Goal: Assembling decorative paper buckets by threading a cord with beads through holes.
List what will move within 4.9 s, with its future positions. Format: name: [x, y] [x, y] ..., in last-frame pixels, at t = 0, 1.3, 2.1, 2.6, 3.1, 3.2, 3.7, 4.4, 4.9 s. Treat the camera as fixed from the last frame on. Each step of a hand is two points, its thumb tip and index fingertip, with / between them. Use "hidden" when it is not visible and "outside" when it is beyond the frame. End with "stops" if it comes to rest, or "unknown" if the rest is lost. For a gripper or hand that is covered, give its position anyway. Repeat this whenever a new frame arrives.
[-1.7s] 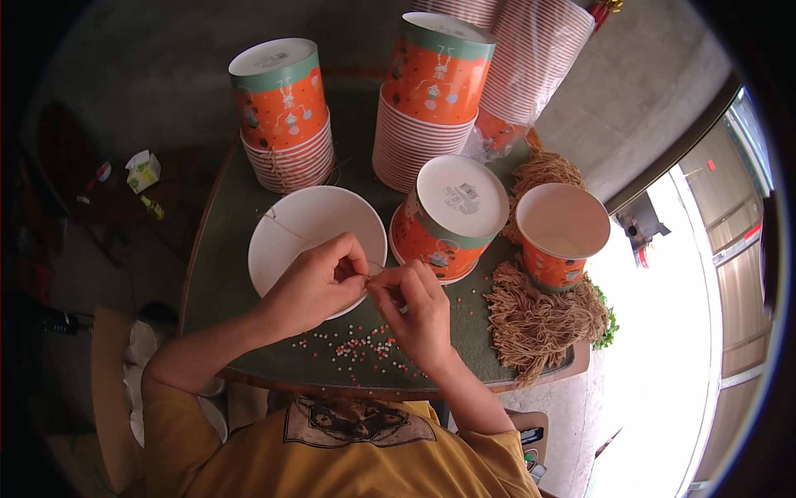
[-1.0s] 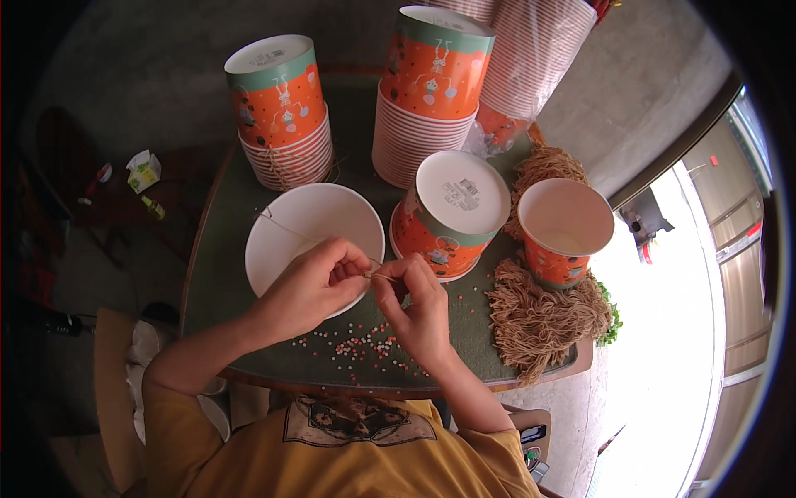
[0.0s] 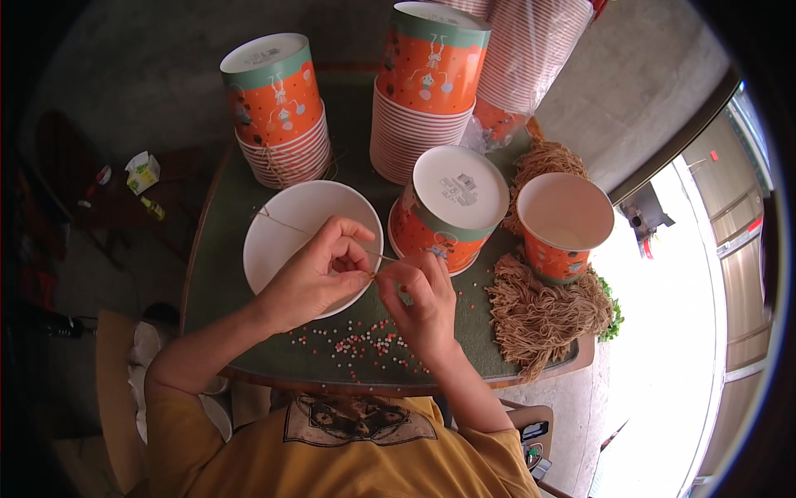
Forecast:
orange paper bucket: [311, 238] [311, 238] [324, 233] [333, 235] [339, 232] [340, 229] [283, 79] [283, 55] [273, 82]
tan twine cord: [376, 259] [366, 280] [351, 289] [340, 291] [342, 292] [377, 237] [343, 170] [300, 86] [274, 149]
left hand: [367, 278]/[368, 241] [351, 285]/[358, 266] [312, 330]/[305, 315] [334, 297]/[342, 304] [309, 289]/[316, 293] [298, 287]/[303, 287] [256, 171]/[190, 75] [281, 79]/[217, 35] [275, 108]/[225, 75]
right hand: [384, 280]/[389, 269] [378, 292]/[381, 289] [352, 332]/[354, 325] [342, 361]/[335, 356] [361, 306]/[363, 283] [370, 284]/[369, 270] [355, 48]/[349, 62] [332, 36]/[328, 51] [331, 85]/[338, 92]

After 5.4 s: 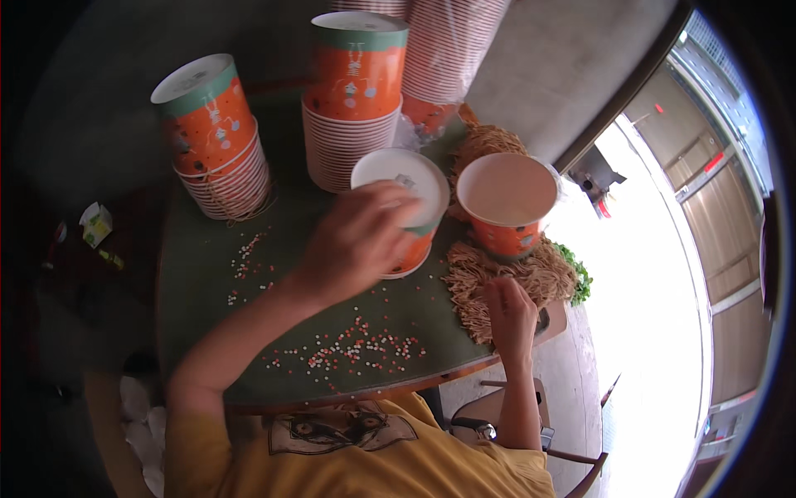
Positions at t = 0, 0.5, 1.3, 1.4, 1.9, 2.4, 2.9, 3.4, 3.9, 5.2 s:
orange paper bucket: [506, 204] [555, 153] [235, 283] [232, 284] [227, 290] [227, 294] [227, 288] [224, 289] [220, 295] [218, 301]
tan twine cord: hidden hidden [387, 299] [385, 298] [367, 294] [351, 302] [359, 292] [355, 291] [338, 305] [364, 315]
left hand: [402, 233]/[417, 205] [478, 192]/[505, 173] [223, 300]/[227, 273] [220, 303]/[226, 274] [201, 314]/[215, 273] [210, 303]/[224, 270] [193, 298]/[210, 264] [185, 303]/[205, 258] [202, 303]/[215, 282] [245, 300]/[257, 300]
right hand: [494, 285]/[494, 286] [477, 269]/[479, 266] [291, 307]/[293, 301] [288, 305]/[290, 300] [275, 295]/[282, 286] [259, 316]/[266, 306] [262, 293]/[270, 285] [263, 285]/[267, 280] [246, 322]/[250, 313] [261, 306]/[273, 301]

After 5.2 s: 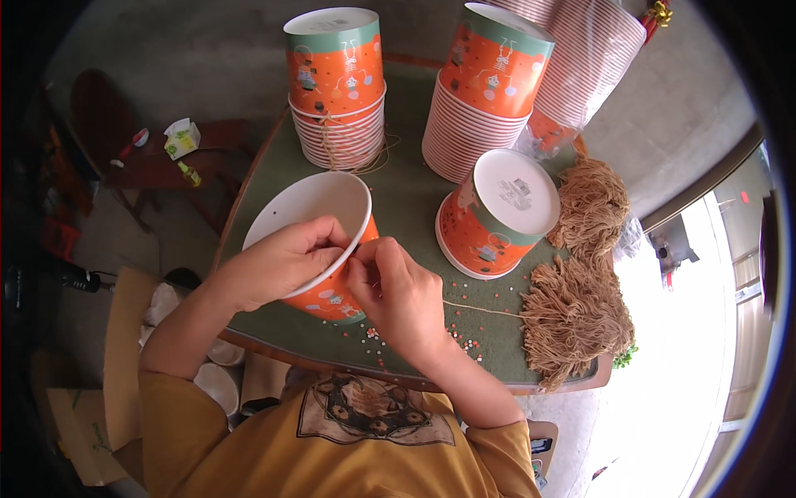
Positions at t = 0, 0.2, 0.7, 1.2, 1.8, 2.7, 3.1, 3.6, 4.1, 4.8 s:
orange paper bucket: [313, 243] [318, 242] [319, 264] [327, 264] [333, 260] stops
tan twine cord: [455, 305] [459, 311] [473, 296] [403, 241] [431, 240] [408, 261] [394, 254] [394, 253] [399, 253] [397, 260]
left hand: [343, 250]/[353, 256] [355, 258]/[356, 266] [361, 250]/[363, 245] [395, 258]/[397, 256] [405, 266]/[405, 270] [391, 255]/[403, 248] [391, 266]/[404, 241] [392, 271]/[410, 230] [393, 274]/[413, 224] [382, 266]/[386, 256]
right hand: [356, 262]/[371, 262] [363, 271]/[379, 268] [381, 265]/[389, 255] [415, 229]/[409, 231] [447, 205]/[443, 212] [424, 264]/[424, 258] [402, 263]/[411, 253] [404, 261]/[412, 251] [404, 262]/[412, 255] [406, 267]/[413, 260]

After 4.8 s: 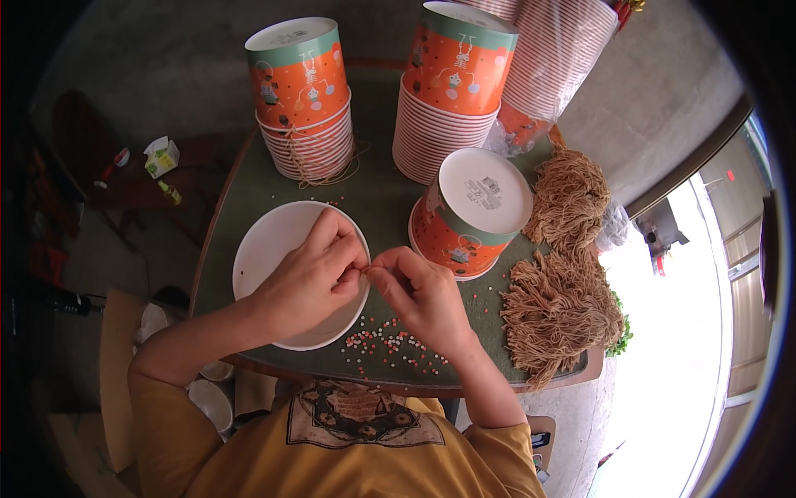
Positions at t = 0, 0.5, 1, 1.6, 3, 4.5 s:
tan twine cord: [366, 269] [365, 272] [363, 276] [356, 283] [367, 271] [367, 278]
left hand: [351, 276]/[354, 266] [359, 284]/[359, 270] [351, 284]/[351, 270] [350, 277]/[347, 267] [359, 275]/[351, 260] [358, 295]/[358, 276]
right hand: [374, 276]/[382, 268] [375, 281]/[384, 271] [368, 285]/[379, 277] [364, 292]/[374, 283] [376, 274]/[371, 272] [377, 280]/[376, 281]

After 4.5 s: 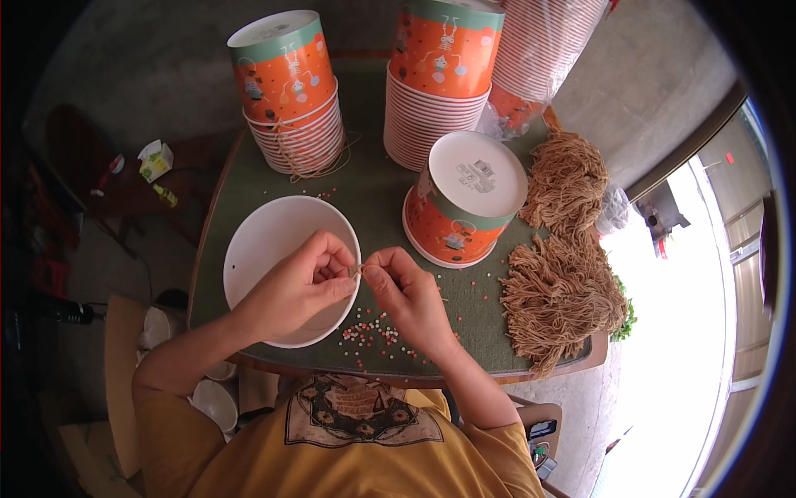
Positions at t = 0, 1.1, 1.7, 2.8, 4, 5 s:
tan twine cord: [359, 269] [359, 282] [359, 284] [358, 280] [359, 287] [362, 302]
left hand: [351, 287]/[351, 267] [341, 285]/[339, 279] [342, 282]/[340, 279] [341, 283]/[342, 277] [347, 286]/[347, 278] [336, 300]/[336, 276]
right hand: [370, 271]/[370, 272] [377, 282]/[369, 284] [370, 294]/[375, 289] [363, 292]/[376, 278] [363, 295]/[370, 285] [368, 312]/[379, 306]

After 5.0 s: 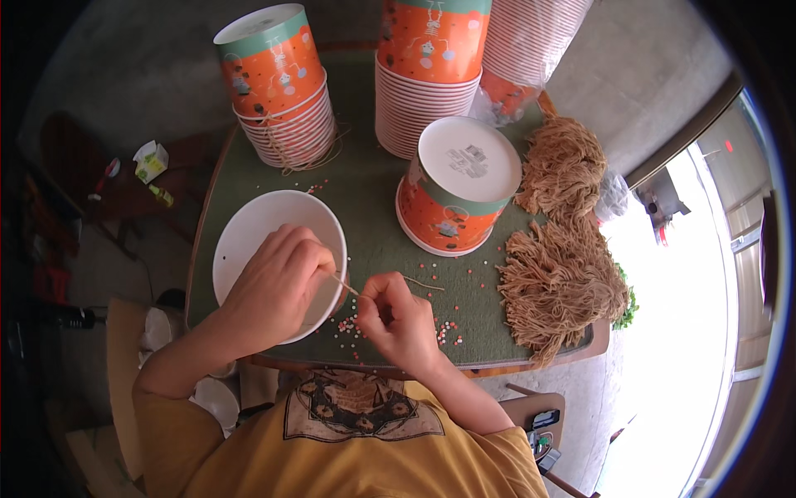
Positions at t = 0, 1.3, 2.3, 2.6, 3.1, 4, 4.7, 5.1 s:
orange paper bucket: [281, 265] [299, 218] [300, 220] [305, 223] [304, 225] [313, 200] [299, 202] [295, 201]
tan twine cord: [354, 293] [329, 306] [290, 344] [357, 340] [355, 264] [321, 221] [331, 227] [312, 221]
left hand: [328, 291]/[327, 266] [321, 305]/[317, 311] [278, 259]/[284, 264] [341, 317]/[340, 292] [257, 251]/[253, 255] [336, 307]/[340, 304] [285, 274]/[283, 253] [278, 259]/[293, 242]
right hand: [362, 302]/[373, 296] [328, 337]/[333, 335] [301, 366]/[307, 359] [376, 353]/[366, 337] [481, 277]/[461, 275] [374, 233]/[360, 230] [340, 280]/[342, 278] [349, 270]/[360, 269]

